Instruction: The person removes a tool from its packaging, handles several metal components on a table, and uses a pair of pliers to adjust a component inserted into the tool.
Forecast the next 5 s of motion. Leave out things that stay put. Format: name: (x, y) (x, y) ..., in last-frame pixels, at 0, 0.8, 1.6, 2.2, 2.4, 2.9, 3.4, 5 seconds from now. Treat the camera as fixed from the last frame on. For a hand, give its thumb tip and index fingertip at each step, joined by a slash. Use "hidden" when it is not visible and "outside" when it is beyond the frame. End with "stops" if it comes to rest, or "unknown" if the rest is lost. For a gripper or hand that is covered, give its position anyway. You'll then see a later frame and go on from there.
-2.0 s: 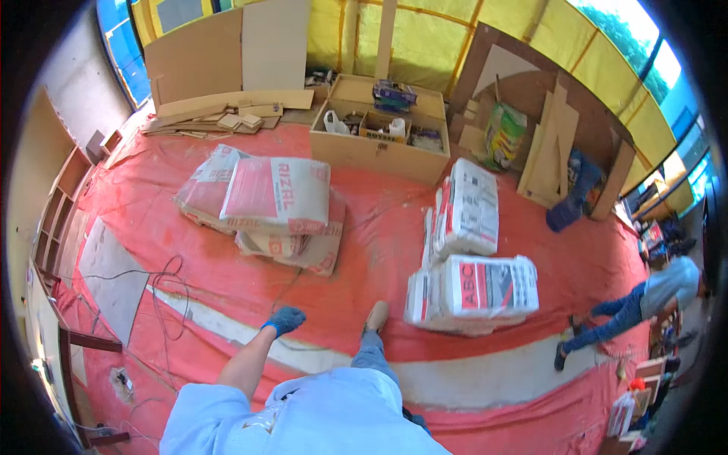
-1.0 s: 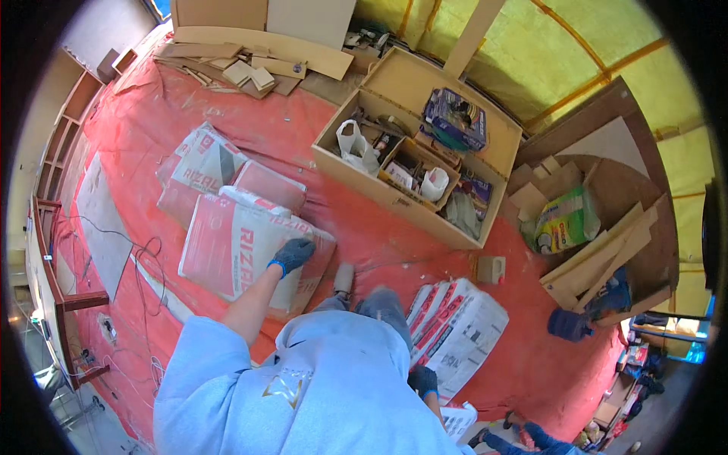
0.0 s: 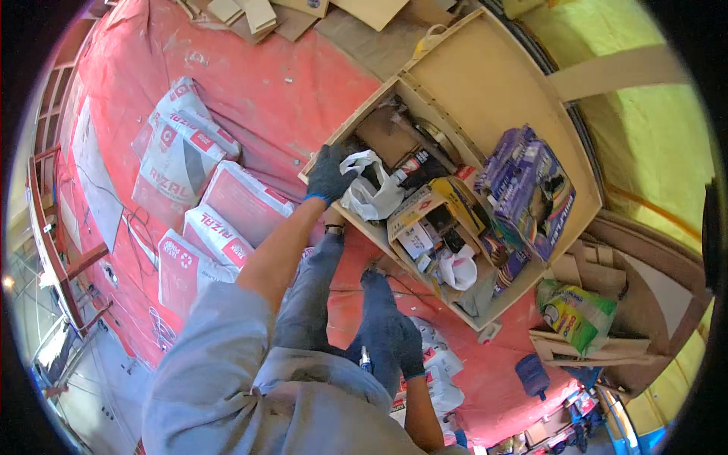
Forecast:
yellow Stanley hand riveter in blister pack: hidden hidden (360, 192) (321, 206) (304, 216) (316, 231) (312, 257) (308, 345)
white plastic bag: (371, 190) (375, 182) (396, 182) (377, 178) stops
left hand: (356, 168)/(344, 148) (356, 176)/(360, 171) (355, 188)/(352, 184) (288, 222)/(298, 201) (267, 233)/(279, 210) (305, 264)/(294, 241) (309, 266)/(328, 268) (315, 349)/(327, 342)
right hand: (393, 330)/(396, 319) (403, 178)/(406, 175) (451, 178)/(456, 176) (371, 224)/(371, 182) (356, 236)/(350, 194) (335, 279)/(343, 263) (320, 313)/(340, 277) (345, 360)/(338, 362)

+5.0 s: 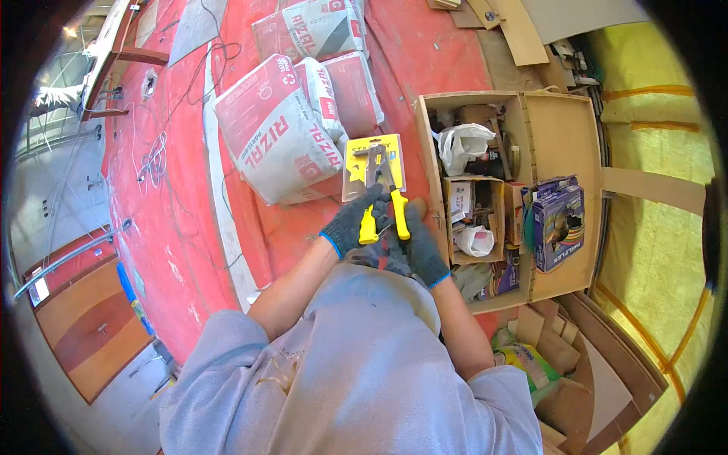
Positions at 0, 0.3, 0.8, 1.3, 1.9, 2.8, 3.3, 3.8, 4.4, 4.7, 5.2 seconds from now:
yellow Stanley hand riveter in blister pack: (378, 182) (375, 176) (399, 169) (405, 173) (408, 174) (330, 191) (341, 197) (343, 186) (347, 189) stops
white plastic bag: (462, 147) (462, 147) (462, 147) (462, 147) (462, 147) (462, 147) (453, 143) (457, 163) (452, 153) (471, 146) (465, 140)
left hand: (376, 191)/(387, 195) (379, 202)/(384, 210) (390, 219)/(392, 215) (384, 237)/(365, 193) (373, 226)/(364, 185) (312, 233)/(309, 218) (326, 239)/(317, 224) (333, 225)/(322, 209) (336, 223)/(324, 210) stops
right hand: (406, 208)/(389, 213) (410, 213)/(398, 211) (419, 191)/(404, 192) (404, 204)/(395, 198) (396, 205)/(390, 194) (375, 195)/(379, 190) (470, 144)/(470, 130) (462, 196)/(466, 196) (450, 180)/(452, 183) (498, 150)/(499, 151) (491, 137)/(495, 134)

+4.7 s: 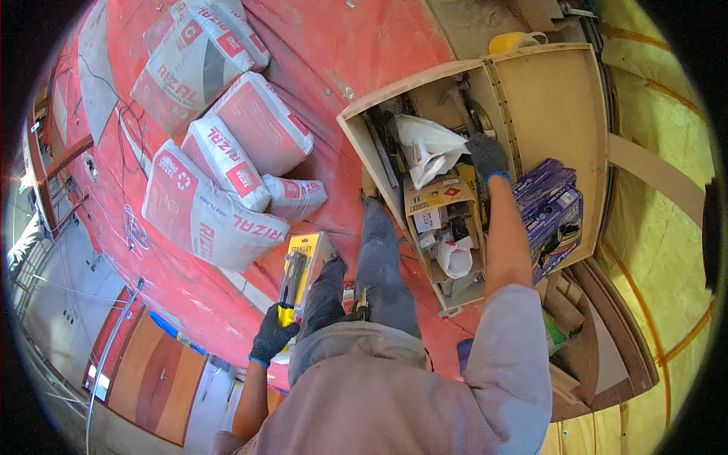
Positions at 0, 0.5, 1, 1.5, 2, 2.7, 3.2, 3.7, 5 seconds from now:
yellow Stanley hand riveter in blister pack: (296, 276) (297, 278) (293, 274) (287, 291) (236, 330) (208, 345) (147, 324) (111, 282) (39, 166)
white plastic bag: (429, 148) (420, 145) (410, 159) (410, 159) (410, 159) hidden hidden hidden hidden
left hand: (298, 325)/(286, 307) (298, 327)/(288, 309) (296, 325)/(288, 308) (302, 331)/(297, 317) (270, 354)/(262, 345) (239, 361)/(231, 359) (169, 334)/(164, 333) (127, 298)/(125, 292) (46, 182)/(48, 179)
right hand: (466, 148)/(469, 145) (453, 135)/(459, 124) (454, 227)/(455, 219) (422, 258)/(426, 250) (238, 332)/(233, 319) (212, 350)/(214, 345) (147, 331)/(151, 324) (172, 229)/(175, 216) (81, 127)/(84, 124)

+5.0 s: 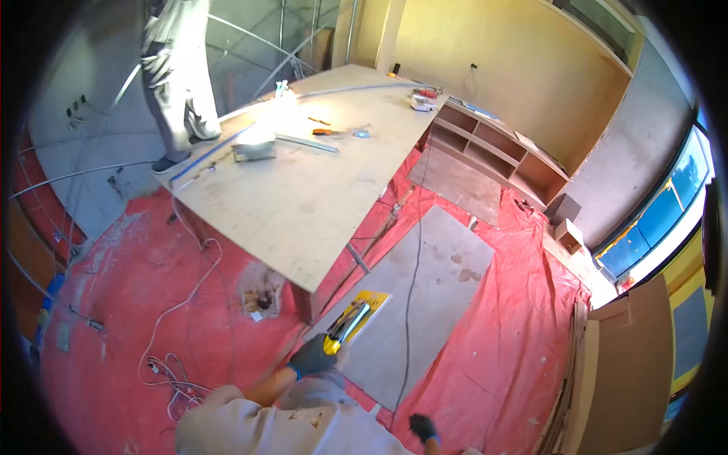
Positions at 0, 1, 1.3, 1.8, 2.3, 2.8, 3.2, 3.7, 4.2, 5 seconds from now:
yellow Stanley hand riveter in blister pack: (354, 318) (389, 182) (386, 155) (373, 139) stops
small silver metal channel piece: (361, 133) (361, 133) (361, 133) (361, 133) (361, 133) (361, 133) (358, 120) (389, 129) (393, 126) (386, 129)
left hand: (324, 357)/(316, 341) (391, 206)/(382, 201) (385, 172)/(376, 166) (377, 154)/(368, 149) (388, 154)/(372, 145) (389, 152)/(373, 145) (388, 153)/(371, 146) (387, 155)/(370, 146) (390, 151)/(374, 148) (393, 152)/(381, 151)
right hand: (396, 425)/(393, 421) (481, 263)/(482, 265) (453, 260)/(453, 260) (432, 176)/(428, 176) (351, 136)/(343, 130) (346, 141)/(340, 136) (350, 129)/(340, 128) (391, 141)/(381, 130) (389, 128)/(383, 134) (384, 141)/(384, 138)

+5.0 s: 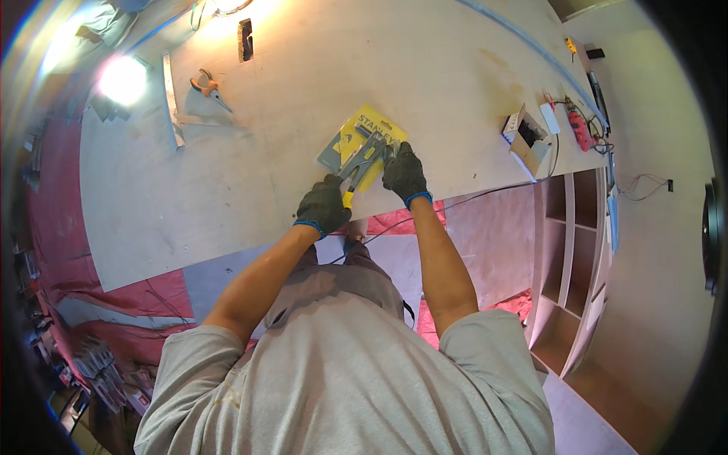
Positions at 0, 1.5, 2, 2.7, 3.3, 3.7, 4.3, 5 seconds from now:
yellow Stanley hand riveter in blister pack: (363, 152) (358, 157) (356, 157) (354, 153) (351, 153) (346, 154) (349, 138) (352, 133)
small silver metal channel piece: (392, 152) (390, 151) (385, 157) (359, 194) (349, 196) (398, 170) (397, 151) (397, 151)
left hand: (346, 209)/(333, 186) (344, 218)/(327, 187) (336, 226)/(324, 181) (333, 222)/(323, 178) (335, 222)/(320, 176) (323, 221)/(309, 175) (322, 199)/(317, 174) (323, 186)/(321, 175)
right hand: (386, 162)/(397, 153) (386, 165)/(393, 153) (379, 168)/(385, 158) (356, 203)/(365, 190) (347, 205)/(352, 189) (391, 176)/(393, 176) (340, 155)/(343, 141) (341, 157)/(343, 166)

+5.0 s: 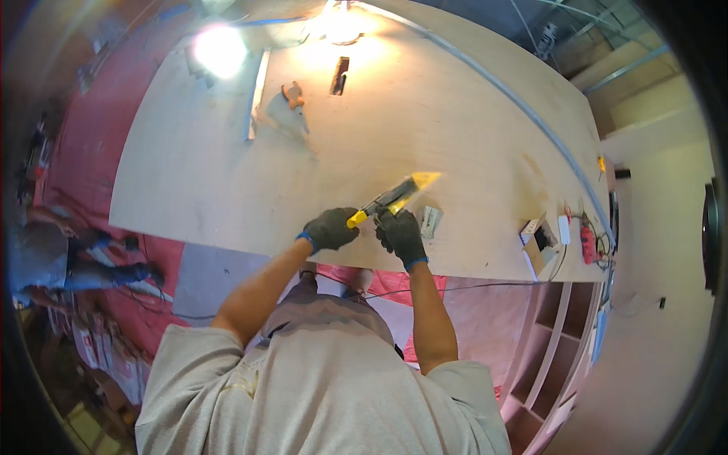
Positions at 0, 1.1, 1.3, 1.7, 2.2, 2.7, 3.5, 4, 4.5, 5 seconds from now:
yellow Stanley hand riveter in blister pack: (396, 196) (352, 207) (351, 212) (351, 209) (348, 208) (331, 203) (335, 198) (330, 197) (332, 197) (326, 194)
small silver metal channel piece: (430, 222) (423, 217) (416, 220) (419, 212) (389, 201) (365, 189) (376, 189) stops
left hand: (356, 232)/(357, 222) (321, 245)/(316, 211) (317, 248)/(314, 214) (316, 248)/(313, 210) (303, 225)/(305, 204) (292, 218)/(297, 198) (290, 210)/(294, 200) (291, 205)/(293, 199) (294, 204)/(292, 196) (287, 204)/(288, 192)
right hand: (380, 213)/(378, 221) (414, 227)/(443, 206) (403, 230)/(444, 208) (416, 226)/(430, 204) (394, 207)/(395, 190) (355, 194)/(359, 190) (353, 193)/(355, 188) (353, 193)/(361, 188) (350, 206)/(361, 184) (352, 199)/(361, 186)

